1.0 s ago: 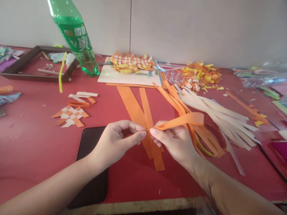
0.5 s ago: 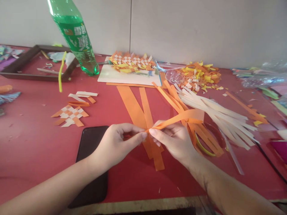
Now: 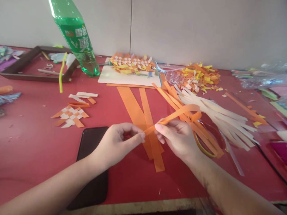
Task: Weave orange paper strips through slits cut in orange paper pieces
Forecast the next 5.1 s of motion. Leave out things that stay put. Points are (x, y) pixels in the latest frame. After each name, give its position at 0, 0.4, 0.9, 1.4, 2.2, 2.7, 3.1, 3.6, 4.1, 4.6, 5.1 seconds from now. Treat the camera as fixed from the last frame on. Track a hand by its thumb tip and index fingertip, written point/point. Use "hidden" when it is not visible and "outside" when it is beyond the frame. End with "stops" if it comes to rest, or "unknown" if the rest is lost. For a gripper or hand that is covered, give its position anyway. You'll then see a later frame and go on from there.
long folded orange paper strip: (176, 114) (175, 117) (175, 109) (169, 115) (162, 123) (153, 134) (151, 138) (148, 139) (148, 138) (143, 152) (138, 160)
left hand: (146, 134)/(143, 140) (148, 138)/(147, 148) (150, 140)/(148, 151) (150, 142)/(147, 153) (151, 144)/(146, 158) (150, 144)/(146, 158) (150, 144)/(146, 158) (148, 142)/(147, 156) stops
right hand: (155, 126)/(156, 131) (150, 131)/(151, 137) (150, 133)/(151, 136) (153, 131)/(154, 135) (153, 134)/(157, 138) (151, 135)/(155, 139) (154, 131)/(159, 134) (150, 135)/(152, 138) (151, 132)/(157, 137) (151, 133)/(157, 137) (151, 131)/(155, 135)

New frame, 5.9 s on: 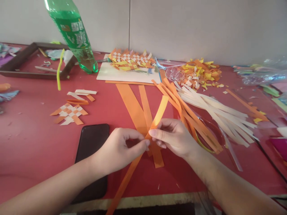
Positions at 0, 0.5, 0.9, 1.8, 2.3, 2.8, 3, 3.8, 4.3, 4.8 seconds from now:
long folded orange paper strip: (135, 163) (132, 163) (133, 164) (127, 166) (127, 168) (138, 165) (154, 145) (171, 156) (171, 173) (171, 173)
left hand: (149, 141)/(144, 153) (149, 140)/(145, 152) (148, 139)/(145, 150) (149, 139)/(145, 149) (149, 139)/(143, 146) (138, 117)/(132, 117) (135, 114)/(127, 117) (141, 122)/(137, 124) (149, 135)/(143, 136) (148, 134)/(145, 137)
right hand: (148, 133)/(155, 137) (150, 129)/(158, 133) (150, 127)/(156, 133) (150, 126)/(158, 132) (153, 124)/(159, 130) (164, 108)/(161, 117) (159, 114)/(155, 121) (148, 131)/(151, 133) (148, 131)/(150, 132) (149, 133)/(152, 136)

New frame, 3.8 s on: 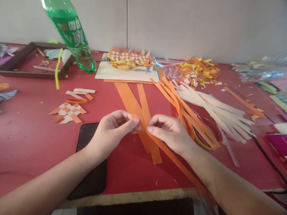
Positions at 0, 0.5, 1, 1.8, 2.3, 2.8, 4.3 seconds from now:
long folded orange paper strip: (168, 152) (167, 168) (168, 168) (156, 145) (142, 128) (135, 120) (140, 135)
left hand: (139, 119)/(135, 121) (146, 132)/(141, 133) (145, 131)/(143, 134) (147, 128)/(143, 130) (140, 119)/(141, 120) (137, 114)/(137, 118) (142, 125)/(131, 119)
right hand: (146, 128)/(149, 130) (145, 128)/(147, 129) (146, 130)/(150, 133) (146, 131)/(150, 131) (146, 131)/(149, 132) (147, 130)/(150, 131) (201, 102)/(197, 91)

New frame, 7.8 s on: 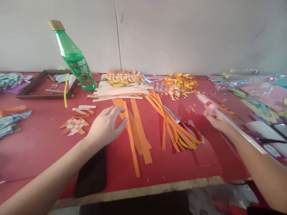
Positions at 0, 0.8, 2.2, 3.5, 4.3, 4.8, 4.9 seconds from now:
long folded orange paper strip: (131, 139) (131, 139) (130, 128) (140, 148) (147, 162) stops
left hand: (125, 118)/(124, 113) (123, 128)/(126, 124) (114, 113)/(113, 108) (129, 131)/(126, 129) (131, 130)/(126, 124) (135, 135)/(129, 128) (133, 129)/(130, 129)

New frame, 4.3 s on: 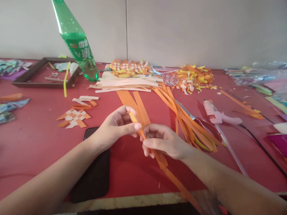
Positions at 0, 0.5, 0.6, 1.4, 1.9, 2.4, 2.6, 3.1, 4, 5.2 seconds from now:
long folded orange paper strip: (164, 167) (166, 167) (165, 166) (154, 176) (153, 175) (154, 174) (155, 173) (154, 172) (149, 171) (152, 168)
left hand: (142, 125)/(135, 117) (146, 131)/(138, 122) (143, 124)/(139, 123) (150, 139)/(143, 140) (151, 138)/(143, 139) (150, 134)/(143, 136) (149, 132)/(143, 136) (145, 130)/(141, 135) stops
right hand: (142, 142)/(144, 141) (145, 130)/(149, 133) (145, 129)/(149, 132) (146, 136)/(150, 138) (146, 136)/(150, 138) (147, 135)/(151, 139) (147, 135)/(151, 138) (147, 135)/(153, 137) (147, 130)/(154, 135) (148, 132)/(155, 138)

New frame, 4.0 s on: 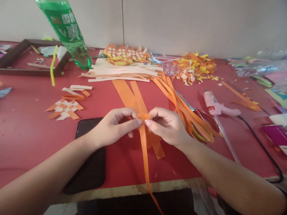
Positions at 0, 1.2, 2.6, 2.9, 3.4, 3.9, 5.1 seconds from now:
long folded orange paper strip: (146, 162) (149, 160) (150, 154) (144, 152) (150, 151) (148, 150) (144, 144)
left hand: (145, 122)/(137, 129) (144, 121)/(137, 127) (145, 120)/(143, 128) stops

